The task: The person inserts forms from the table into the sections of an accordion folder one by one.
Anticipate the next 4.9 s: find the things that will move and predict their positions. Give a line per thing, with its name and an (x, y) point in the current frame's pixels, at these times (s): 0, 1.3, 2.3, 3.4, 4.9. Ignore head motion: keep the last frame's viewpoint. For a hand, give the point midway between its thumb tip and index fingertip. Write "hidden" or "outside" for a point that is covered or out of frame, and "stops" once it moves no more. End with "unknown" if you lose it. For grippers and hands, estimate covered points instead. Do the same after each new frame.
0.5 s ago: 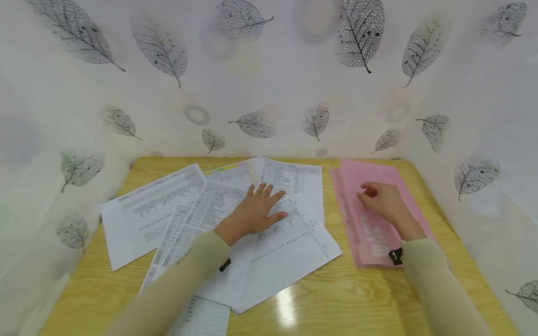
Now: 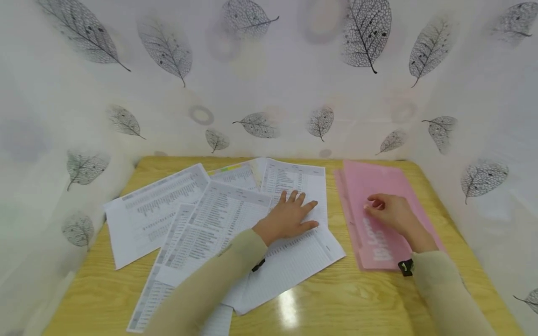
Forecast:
left hand: (318, 212) (345, 220) (348, 219) stops
right hand: (366, 205) (364, 211) (376, 202) (382, 181) (405, 173)

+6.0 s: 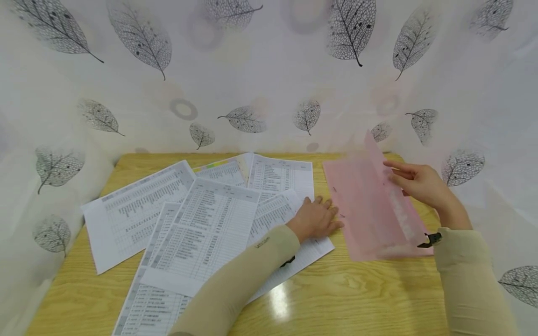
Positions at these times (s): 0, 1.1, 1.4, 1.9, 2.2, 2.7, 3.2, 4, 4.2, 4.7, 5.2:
white printed form: (203, 234) (203, 234) (203, 234) (203, 234) (203, 234) (203, 234) (204, 238) (204, 237) (203, 235) (205, 235) (219, 227)
left hand: (341, 216) (252, 178) (201, 184) (174, 195) (173, 203) (174, 210) (176, 212) (177, 212) (176, 209) (183, 207) (192, 205)

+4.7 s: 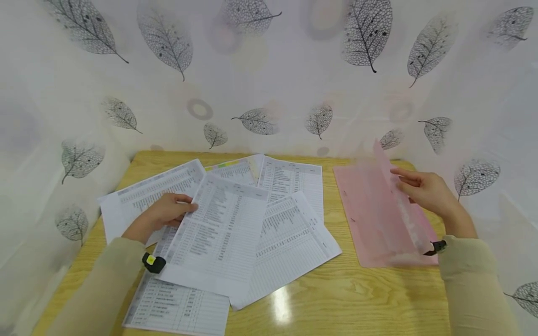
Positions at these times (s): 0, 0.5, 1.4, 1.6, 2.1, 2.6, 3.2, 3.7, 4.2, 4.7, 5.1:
white printed form: (218, 231) (231, 224) (268, 216) (277, 214) (304, 201) (332, 193) (344, 195) (356, 199) (365, 201) (370, 201) (375, 203)
left hand: (196, 205) (204, 202) (237, 197) (246, 195) (272, 183) (298, 176) (313, 175) (326, 179) (337, 182) (347, 183) (355, 185)
right hand: (394, 177) (396, 176) (393, 176) (392, 176) (388, 176) (387, 176) stops

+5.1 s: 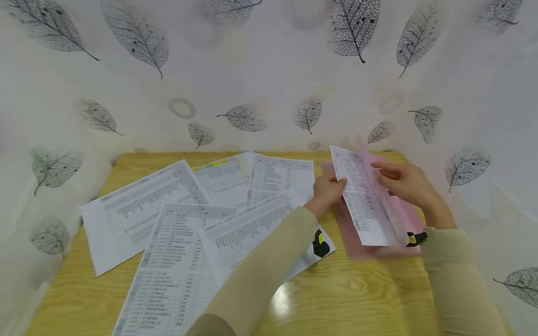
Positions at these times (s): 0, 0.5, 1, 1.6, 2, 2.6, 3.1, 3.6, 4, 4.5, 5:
white printed form: (254, 233) (254, 233) (254, 233) (254, 233) (254, 233) (254, 233) (254, 233) (254, 233) (254, 233) (267, 248) (267, 247)
left hand: (346, 180) (342, 185) (348, 188) (350, 188) (351, 188) (332, 194) (279, 199) (244, 200) (239, 202) (243, 210) (244, 211)

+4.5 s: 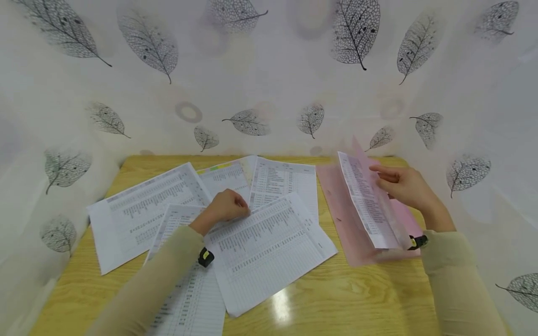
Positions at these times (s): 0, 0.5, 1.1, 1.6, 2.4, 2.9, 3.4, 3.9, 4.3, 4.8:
white printed form: (270, 250) (270, 249) (268, 229) (276, 237) (287, 217) (298, 214) (303, 209) (303, 205) (301, 204) (305, 201)
left hand: (247, 212) (247, 213) (244, 201) (255, 209) (258, 202) (268, 200) (272, 197) (271, 194) stops

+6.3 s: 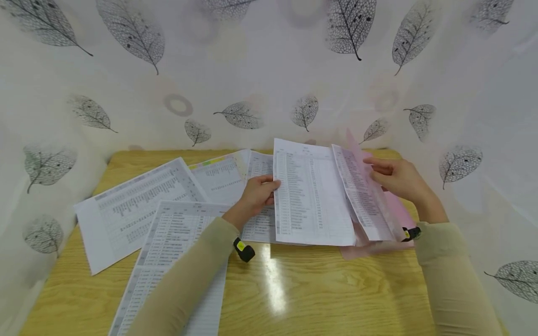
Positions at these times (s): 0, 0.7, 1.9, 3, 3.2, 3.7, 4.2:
white printed form: (311, 192) (329, 199) (331, 196) (333, 193) (339, 196) (344, 200) (345, 201)
left hand: (281, 180) (301, 186) (306, 181) (309, 181) (315, 184) (323, 187) (331, 190)

